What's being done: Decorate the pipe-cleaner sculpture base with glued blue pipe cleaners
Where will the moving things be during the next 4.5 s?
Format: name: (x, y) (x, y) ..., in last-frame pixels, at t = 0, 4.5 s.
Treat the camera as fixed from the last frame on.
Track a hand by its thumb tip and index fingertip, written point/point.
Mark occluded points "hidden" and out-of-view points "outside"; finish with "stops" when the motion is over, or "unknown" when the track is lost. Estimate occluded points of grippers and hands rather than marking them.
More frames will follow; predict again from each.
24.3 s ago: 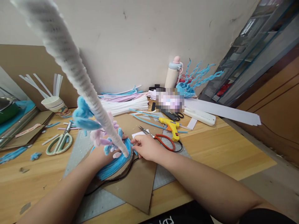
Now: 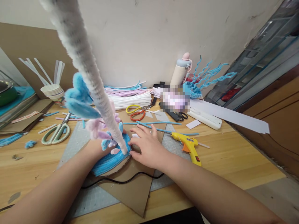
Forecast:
right hand: (132, 153)/(129, 148) (130, 155)/(127, 138)

